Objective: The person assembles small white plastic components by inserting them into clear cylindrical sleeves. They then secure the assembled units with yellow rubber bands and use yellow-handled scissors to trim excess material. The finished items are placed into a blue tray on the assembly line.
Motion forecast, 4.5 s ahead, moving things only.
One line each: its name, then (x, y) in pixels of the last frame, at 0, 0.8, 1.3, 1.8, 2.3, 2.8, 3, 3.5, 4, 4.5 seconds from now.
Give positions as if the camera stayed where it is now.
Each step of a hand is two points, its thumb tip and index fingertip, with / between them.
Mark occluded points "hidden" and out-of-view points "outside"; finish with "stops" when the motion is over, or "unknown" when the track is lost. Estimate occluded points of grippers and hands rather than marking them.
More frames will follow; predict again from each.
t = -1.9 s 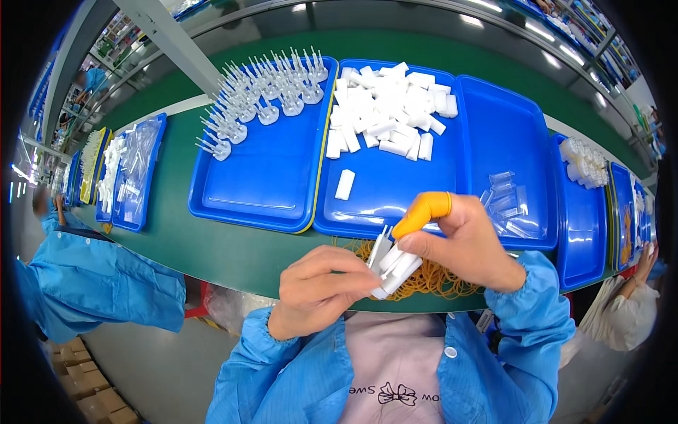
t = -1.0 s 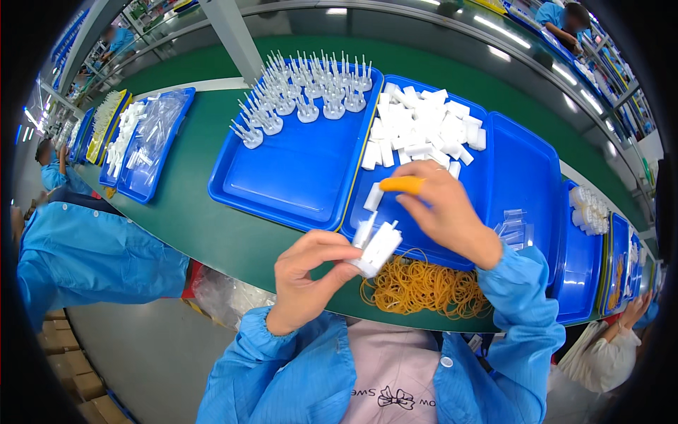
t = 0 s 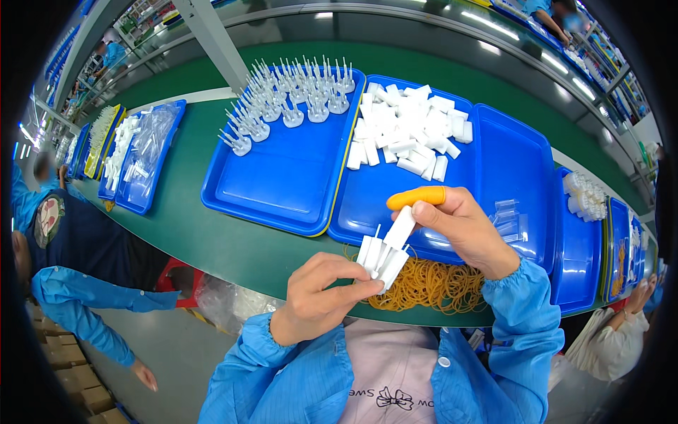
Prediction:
clear pronged holder with white inserts: (380, 262) (393, 279) (378, 249) (376, 245) (413, 270) (419, 277) (417, 276) (424, 262) (428, 276) (426, 271)
white plastic insert: (400, 228) (399, 274) hidden hidden hidden hidden hidden hidden hidden hidden
clear plastic sleeve: hidden hidden hidden (503, 230) (483, 260) (456, 263) (450, 274) (462, 263) (447, 286) hidden
left hand: (362, 292)/(379, 283) (390, 307)/(372, 239) (375, 271)/(359, 219) (376, 269)/(357, 218) (398, 291)/(401, 255) (408, 302)/(413, 267) (408, 300)/(413, 270) (406, 285)/(405, 245) (409, 296)/(407, 260) (404, 291)/(411, 252)
right hand: (410, 210)/(392, 201) (408, 275)/(407, 253) (508, 219)/(506, 195) (505, 230)/(505, 218) (488, 261)/(497, 235) (455, 274)/(478, 242) (453, 284)/(482, 255) (468, 271)/(486, 245) (462, 289)/(467, 276) (504, 265)/(506, 252)

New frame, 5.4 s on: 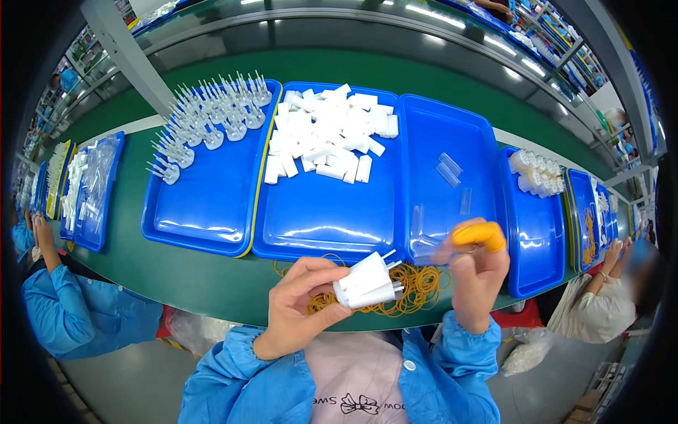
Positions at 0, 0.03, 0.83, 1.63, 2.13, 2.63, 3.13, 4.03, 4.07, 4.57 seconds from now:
clear pronged holder with white inserts: (366, 283) (366, 283) (369, 287) (373, 287) (373, 287) (369, 267) (381, 283) (347, 257) (349, 258) (358, 264)
clear plastic sleeve: (441, 252) (434, 257) (435, 267) (421, 270) (417, 273) (415, 261) (397, 287) hidden hidden hidden
left hand: (346, 309)/(343, 269) (349, 310)/(345, 271) (351, 315)/(347, 279) (360, 316)/(358, 273) (354, 313)/(359, 266) (348, 289)/(343, 249) (362, 307)/(356, 268) (323, 275)/(319, 245) (325, 276)/(321, 246) (338, 287)/(331, 255)
right hand: (452, 252)/(459, 231) (444, 256)/(455, 236) (439, 263)/(453, 245) (417, 270)/(433, 250) (416, 274)/(428, 253) (428, 254)/(434, 243) (406, 290)/(414, 271) (419, 216)/(420, 207) (423, 214)/(424, 206) (435, 221)/(431, 200)

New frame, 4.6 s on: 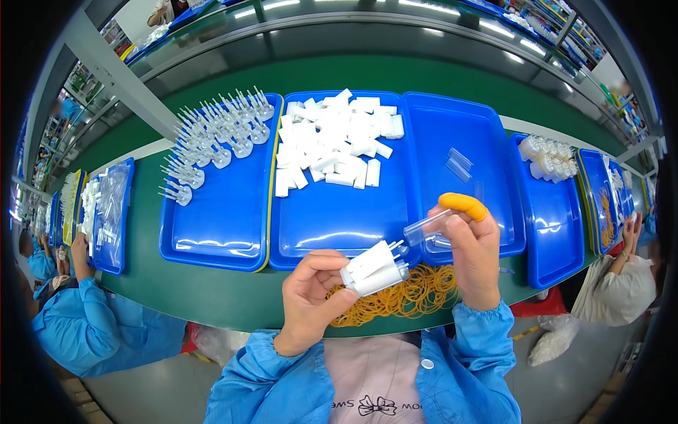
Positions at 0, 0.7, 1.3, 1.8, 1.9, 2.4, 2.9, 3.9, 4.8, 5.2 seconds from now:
clear pronged holder with white inserts: (373, 270) (378, 274) (381, 279) (374, 261) (373, 252) (378, 270) (384, 264) (386, 267) (397, 276) (384, 253)
clear plastic sleeve: (428, 226) (421, 248) (423, 260) (423, 249) (422, 245) (407, 273) (401, 273) hidden hidden hidden
clear plastic sleeve: hidden hidden hidden hidden hidden hidden hidden (440, 238) (439, 252) (430, 254)
left hand: (354, 295)/(345, 263) (364, 303)/(367, 262) (363, 307)/(383, 276) (353, 291)/(352, 251) (355, 287)/(351, 249) (359, 295)/(352, 256) (363, 291)/(354, 255) (368, 296)/(358, 263) (377, 306)/(392, 268) (365, 283)/(364, 249)
right hand: (447, 221)/(440, 199) (438, 244)/(433, 221) (441, 257)/(438, 234) (436, 247)/(434, 227) (435, 243)/(434, 224) (424, 271)/(426, 261) (425, 265)/(426, 244) (459, 238)/(459, 207) (444, 256)/(448, 224) (441, 257)/(445, 237)

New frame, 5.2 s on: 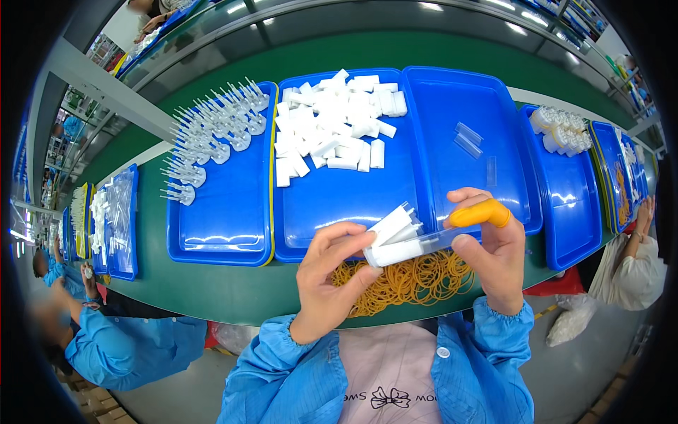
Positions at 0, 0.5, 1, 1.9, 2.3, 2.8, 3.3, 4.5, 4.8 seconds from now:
clear pronged holder with white inserts: (392, 240) (394, 280) (391, 285) (383, 257) (392, 262) (400, 270) (405, 271) (420, 276) (418, 294)
clear plastic sleeve: (441, 240) (423, 285) hidden hidden hidden hidden hidden hidden hidden
clear plastic sleeve: hidden (490, 221) (490, 221) (493, 223) (495, 224) (453, 252) (456, 253) (446, 274) (432, 297)
left hand: (374, 273)/(370, 237) (371, 306)/(365, 257) (375, 313)/(364, 273) (364, 280)/(355, 247) (380, 292)/(366, 260) (388, 302)/(373, 274) (388, 304)/(375, 274) (393, 301)/(418, 282) (417, 314)/(418, 246)
right hand: (452, 243)/(455, 221) (436, 292)/(446, 271) (417, 296)/(425, 276) (479, 202)/(480, 183) (505, 223)/(499, 198) (470, 233)/(462, 223) (462, 245)/(461, 231) (463, 266)/(468, 249) (449, 282)/(449, 264)

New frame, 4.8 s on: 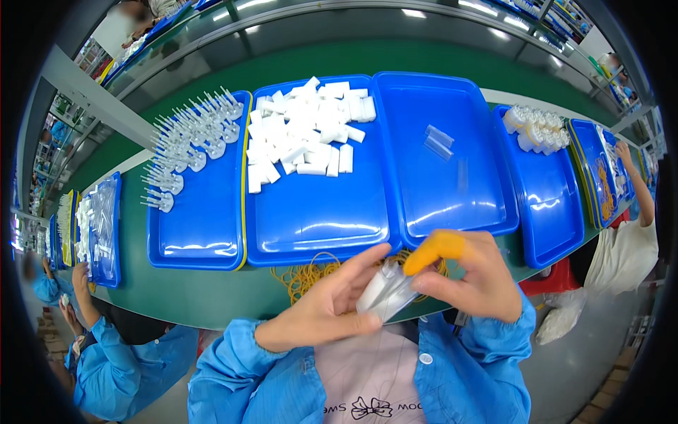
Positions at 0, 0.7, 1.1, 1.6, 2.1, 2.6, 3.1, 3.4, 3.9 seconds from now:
clear pronged holder with white inserts: (385, 294) (374, 309) (324, 298) (265, 282) (273, 281) (283, 281) (324, 297) (280, 278) (269, 260)
yellow rubber band: hidden hidden hidden (319, 255) (320, 270) (321, 286) (322, 303) (278, 275) (270, 257)
metal tweezers: (487, 249) (487, 249) (487, 249) (487, 249) (487, 249) (487, 249) (487, 249) (487, 249) (474, 256)
left hand: (384, 313)/(385, 247) (352, 300)/(393, 282) (302, 285)/(353, 255) (300, 298)/(279, 238) (342, 317)/(335, 290) (263, 279)/(283, 254) (341, 297)/(308, 240) (257, 270)/(285, 227) (232, 250)/(280, 222)
right hand: (416, 280)/(414, 263) (366, 340)/(370, 273) (357, 337)/(355, 269) (324, 256)/(330, 244) (316, 332)/(304, 321) (356, 367)/(334, 343) (328, 319)/(321, 287) (451, 267)/(459, 252) (480, 263)/(485, 254)

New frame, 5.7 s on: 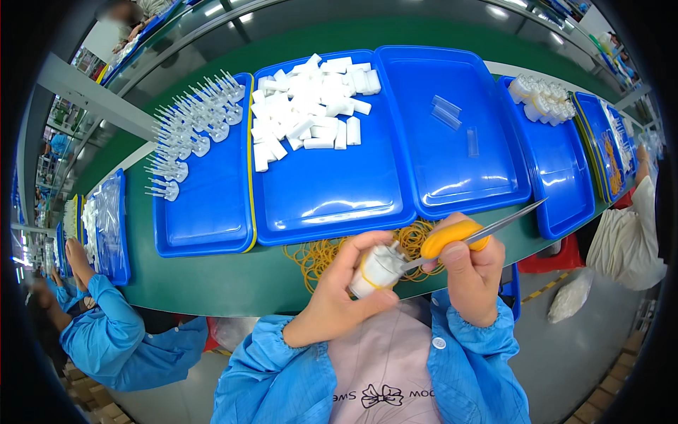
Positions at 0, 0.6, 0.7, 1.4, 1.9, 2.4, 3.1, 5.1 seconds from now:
clear pronged holder with white inserts: (376, 271) (381, 271) (378, 272) (380, 282) (374, 286) (376, 281) (382, 282) (405, 280)
yellow rubber band: (370, 279) (373, 277) (370, 277) (379, 288) (374, 289) (376, 277) (382, 284) (405, 276)
metal tweezers: (475, 235) (466, 224) (462, 225) (465, 224) (481, 232) (520, 226) (447, 247) (503, 226)
left hand: (401, 296)/(389, 237) (380, 276)/(396, 241) (381, 279)/(394, 242) (361, 262)/(398, 253) (350, 249)/(402, 266) (347, 237)/(403, 253) (361, 249)/(404, 266) (399, 275)/(419, 252)
right hand: (446, 243)/(428, 247) (442, 238)/(423, 243) (430, 242)/(416, 249) (433, 240)/(419, 247) (441, 240)/(428, 242) (500, 227)/(479, 227) (408, 257)/(406, 251) (399, 313)/(415, 249)

